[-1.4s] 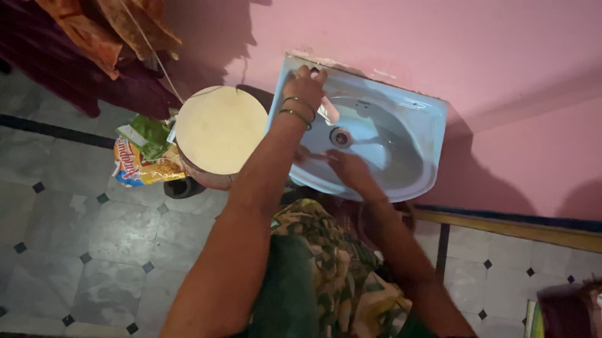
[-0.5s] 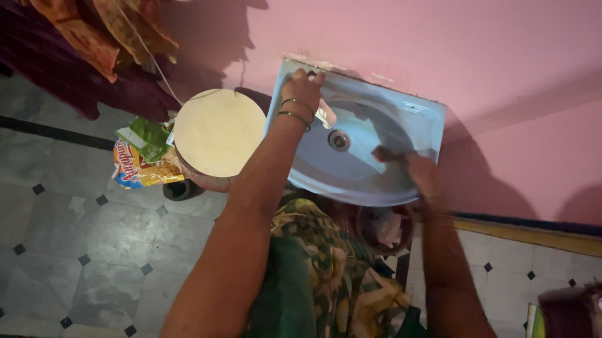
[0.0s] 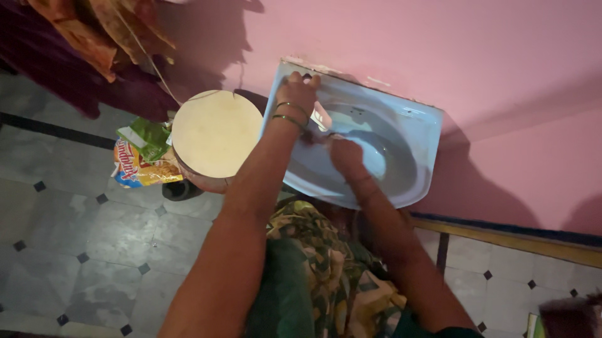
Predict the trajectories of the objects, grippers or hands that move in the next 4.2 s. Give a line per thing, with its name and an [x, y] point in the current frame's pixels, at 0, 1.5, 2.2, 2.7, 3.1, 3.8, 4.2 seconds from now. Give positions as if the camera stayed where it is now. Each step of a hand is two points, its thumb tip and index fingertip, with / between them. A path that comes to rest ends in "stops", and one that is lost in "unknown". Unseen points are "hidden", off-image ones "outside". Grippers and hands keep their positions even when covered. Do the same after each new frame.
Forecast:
small scrub brush with reddish head: [320, 140] [404, 135] [434, 125] [355, 111] [408, 123] [370, 205] [398, 205]
left hand: [314, 98]/[313, 80] [316, 98]/[311, 77] [316, 99]/[307, 69] [318, 98]/[306, 67] [317, 96]/[308, 66] [316, 95]/[317, 77] [316, 92]/[317, 80]
right hand: [326, 145]/[332, 144] [403, 151]/[408, 139] [430, 139]/[431, 127] [359, 127]/[360, 113] [415, 136]/[412, 124] [374, 227]/[379, 210] [402, 227]/[407, 211]

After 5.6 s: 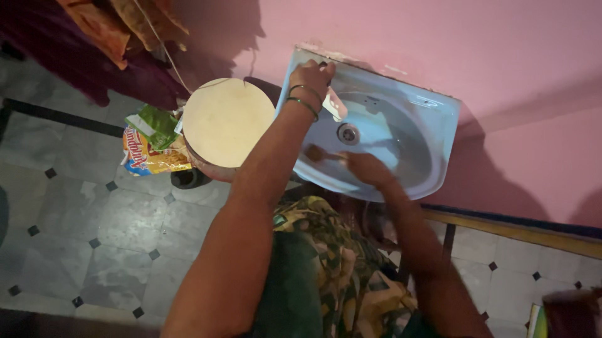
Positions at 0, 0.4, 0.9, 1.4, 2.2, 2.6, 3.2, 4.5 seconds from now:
small scrub brush with reddish head: [328, 156] [373, 170] [331, 127] [408, 145] [341, 148] [383, 139] [345, 155] [387, 115]
left hand: [322, 83]/[329, 67] [324, 82]/[330, 70] [322, 82]/[326, 69] [324, 82]/[327, 67] [328, 86]/[322, 69] [321, 85]/[324, 62] [320, 82]/[324, 73] [326, 93]/[316, 64]
right hand: [346, 163]/[341, 154] [388, 172]/[377, 170] [344, 132]/[329, 125] [411, 147]/[419, 144] [353, 155]/[355, 153] [391, 150]/[377, 138] [360, 159]/[352, 152] [393, 126]/[394, 115]

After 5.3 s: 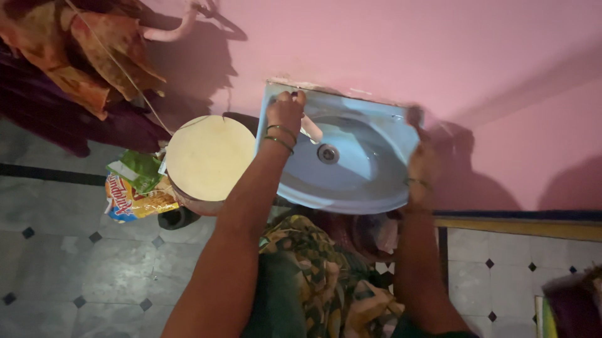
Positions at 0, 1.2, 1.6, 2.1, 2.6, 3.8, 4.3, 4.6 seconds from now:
small scrub brush with reddish head: [420, 131] [421, 199] [402, 212] [308, 191] [400, 177] [335, 153] [316, 171] [354, 154]
right hand: [411, 139]/[407, 127] [409, 217]/[411, 201] [402, 233]/[411, 217] [322, 209]/[316, 190] [409, 180]/[404, 180] [340, 158]/[336, 156] [327, 176]/[319, 171] [360, 160]/[355, 156]

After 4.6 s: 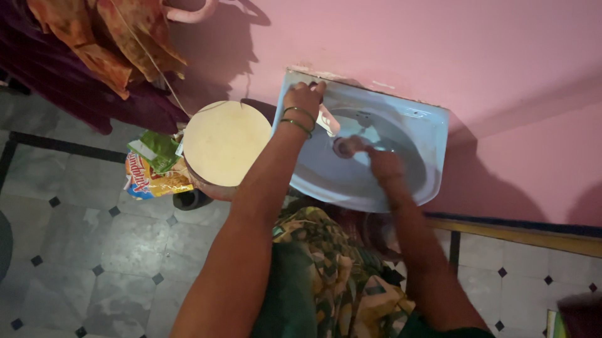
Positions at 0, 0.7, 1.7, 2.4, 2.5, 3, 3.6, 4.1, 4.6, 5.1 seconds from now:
small scrub brush with reddish head: [366, 147] [373, 173] [341, 166] [326, 162] [311, 155] [379, 171] [373, 152] [345, 120] [432, 144] [336, 95]
right hand: [372, 153]/[368, 150] [377, 178]/[367, 176] [354, 168]/[350, 165] [332, 164]/[329, 158] [318, 163]/[316, 156] [376, 172]/[374, 168] [378, 159]/[368, 151] [352, 130]/[349, 123] [424, 157]/[423, 147] [343, 113]/[341, 97]

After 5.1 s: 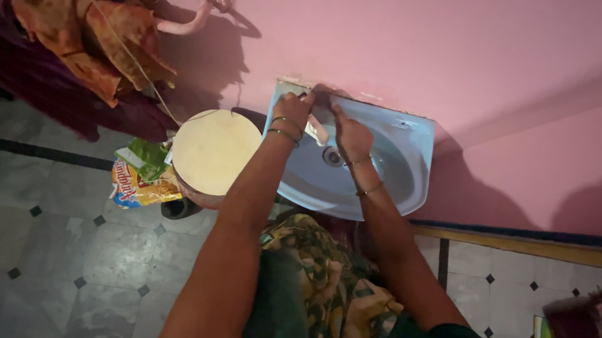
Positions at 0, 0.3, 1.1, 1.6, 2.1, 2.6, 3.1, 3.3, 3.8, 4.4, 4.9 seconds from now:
small scrub brush with reddish head: [331, 104] [416, 134] [391, 133] [424, 206] [353, 211] [298, 179] [382, 185] [372, 181] [321, 160] [387, 178] [328, 178]
left hand: [304, 107]/[309, 97] [305, 107]/[307, 98] [307, 110]/[309, 101] [310, 110]/[312, 97] [316, 111]/[315, 95] [318, 111]/[315, 96] [316, 113]/[313, 94] [316, 113]/[310, 93] [315, 114]/[305, 91] [308, 112]/[310, 103] [308, 105]/[310, 100]
right hand: [337, 122]/[336, 106] [415, 150]/[415, 134] [396, 147]/[391, 134] [416, 221]/[428, 209] [356, 234]/[362, 211] [311, 196]/[305, 178] [382, 186]/[372, 184] [363, 181]/[379, 177] [325, 168]/[326, 167] [373, 173]/[380, 175] [339, 182]/[338, 177]

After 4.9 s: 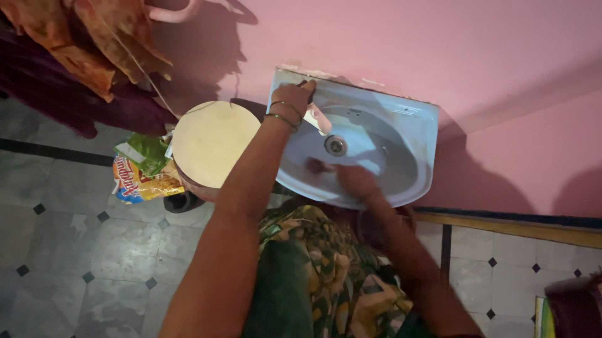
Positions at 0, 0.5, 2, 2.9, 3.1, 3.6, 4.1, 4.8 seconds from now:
small scrub brush with reddish head: [328, 168] [315, 161] [309, 161] [371, 174] [374, 177] [388, 179] [319, 172] [315, 146]
right hand: [340, 172]/[339, 167] [327, 168]/[322, 163] [319, 168]/[315, 162] [370, 179]/[380, 165] [379, 174]/[371, 175] [397, 179]/[388, 178] [336, 175]/[332, 167] [323, 151]/[323, 149]

